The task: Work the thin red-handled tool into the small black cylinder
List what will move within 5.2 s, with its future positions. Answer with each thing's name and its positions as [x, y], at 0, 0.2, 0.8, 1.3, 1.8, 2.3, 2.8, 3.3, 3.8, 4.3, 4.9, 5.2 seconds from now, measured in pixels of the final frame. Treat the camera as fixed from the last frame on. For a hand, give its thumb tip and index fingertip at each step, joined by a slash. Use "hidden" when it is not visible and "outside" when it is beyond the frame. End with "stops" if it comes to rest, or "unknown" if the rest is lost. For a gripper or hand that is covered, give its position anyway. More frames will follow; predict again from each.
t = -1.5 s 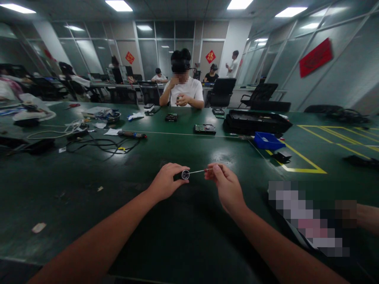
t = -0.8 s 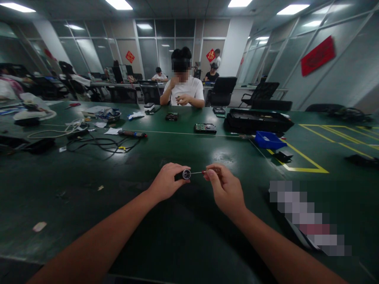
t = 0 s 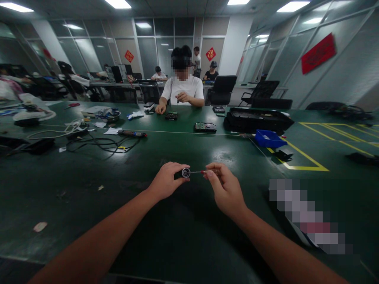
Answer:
thin red-handled screwdriver: [203, 172] [206, 168] [205, 170] [204, 173] [211, 167] [205, 170] [205, 169] [208, 168] [204, 172] [208, 168] stops
right hand: [208, 171]/[205, 168] [216, 162]/[211, 164] [212, 166]/[209, 167] [210, 169]/[205, 170] [221, 160]/[217, 163] [211, 165]/[208, 168] [211, 166]/[208, 164] [217, 161]/[212, 163] [207, 169]/[206, 170] [217, 160]/[212, 163] stops

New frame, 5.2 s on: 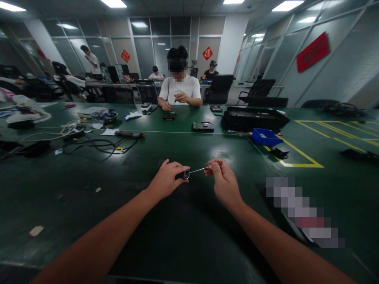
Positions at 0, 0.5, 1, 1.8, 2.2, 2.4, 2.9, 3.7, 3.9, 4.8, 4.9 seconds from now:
small black cylinder with silver rim: [183, 175] [185, 180] [184, 178] [186, 179] [181, 169] [178, 168] [179, 169] [186, 180] [187, 182] [179, 170] [180, 170]
thin red-handled screwdriver: [206, 168] [205, 172] [208, 170] [205, 173] [212, 165] [210, 165] [207, 169] [202, 175] [201, 175] [202, 169] [200, 171]
small dark round insert: hidden hidden hidden hidden [198, 189] [198, 189] [198, 189] [192, 178] hidden hidden hidden
left hand: [186, 179]/[190, 169] [186, 183]/[192, 174] [187, 182]/[191, 171] [187, 184]/[192, 173] [186, 174]/[187, 163] [184, 171]/[183, 161] [185, 173]/[185, 163] [192, 186]/[195, 174] [192, 188]/[196, 176] [184, 174]/[185, 163] [185, 176]/[186, 164]
right hand: [213, 161]/[208, 164] [207, 166]/[206, 169] [213, 163]/[209, 166] [206, 167]/[204, 170] [210, 164]/[209, 168] [210, 166]/[206, 166] [198, 189]/[197, 191] [194, 177]/[195, 172] [193, 178]/[195, 173] [212, 168]/[205, 165] [207, 168]/[202, 166]

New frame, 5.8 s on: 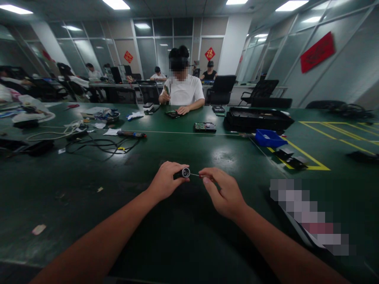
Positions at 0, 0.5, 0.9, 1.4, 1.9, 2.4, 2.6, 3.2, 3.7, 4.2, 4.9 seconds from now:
thin red-handled screwdriver: [201, 176] [204, 170] [209, 168] [204, 175] [204, 174] [205, 172] [204, 175] [210, 169] [206, 170] [204, 174] [210, 169]
right hand: [205, 179]/[198, 174] [211, 167]/[206, 167] [218, 162]/[213, 164] [204, 172]/[211, 181] [204, 171]/[208, 177] [208, 171]/[206, 168] [207, 173]/[203, 175] [219, 161]/[214, 164] [214, 166]/[209, 165] [206, 171]/[207, 174] [218, 160]/[214, 165]

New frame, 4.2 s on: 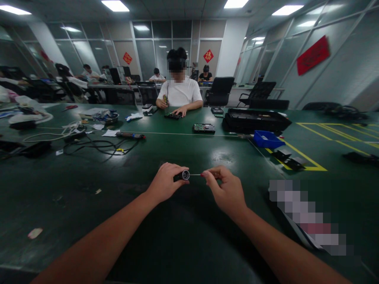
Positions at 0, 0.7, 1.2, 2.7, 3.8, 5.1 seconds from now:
small black cylinder with silver rim: [182, 175] [182, 175] [183, 177] [181, 172] [189, 182] [180, 172]
thin red-handled screwdriver: [203, 175] [209, 170] [206, 172] hidden hidden [200, 172]
small dark round insert: hidden hidden hidden [199, 203] [193, 182] hidden
left hand: [188, 182]/[190, 169] [187, 180]/[190, 169] [187, 183]/[190, 170] [186, 177]/[187, 166] [195, 190]/[198, 178] [186, 178]/[187, 166]
right hand: [205, 172]/[206, 175] [217, 161]/[213, 166] [212, 167]/[209, 168] [200, 210]/[196, 205] [198, 175]/[200, 175] [207, 174]/[203, 168]

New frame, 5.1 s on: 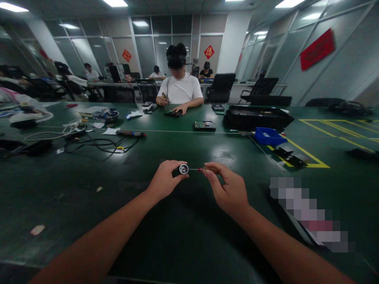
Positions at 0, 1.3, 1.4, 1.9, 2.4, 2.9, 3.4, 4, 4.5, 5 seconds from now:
right hand: [207, 171]/[204, 165] [204, 178]/[201, 174] [207, 178]/[199, 174] [211, 166]/[207, 165] [216, 161]/[212, 162] [207, 170]/[206, 169] [203, 173]/[209, 181] [207, 174]/[201, 169] [216, 161]/[211, 165] [212, 165]/[208, 166]

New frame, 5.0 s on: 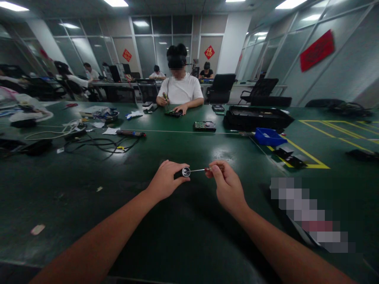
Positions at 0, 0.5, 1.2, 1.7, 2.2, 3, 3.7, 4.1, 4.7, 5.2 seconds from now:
thin red-handled screwdriver: [207, 170] [204, 173] [209, 169] [206, 170] [202, 177] [210, 168] [203, 175] [203, 173] [207, 169] [206, 170]
right hand: [212, 165]/[209, 166] [207, 172]/[202, 170] [218, 160]/[212, 164] [211, 167]/[207, 167] [202, 176]/[205, 178] [219, 160]/[214, 164] [202, 174]/[209, 179] [206, 176]/[203, 171] [215, 163]/[209, 166] [212, 167]/[208, 166]

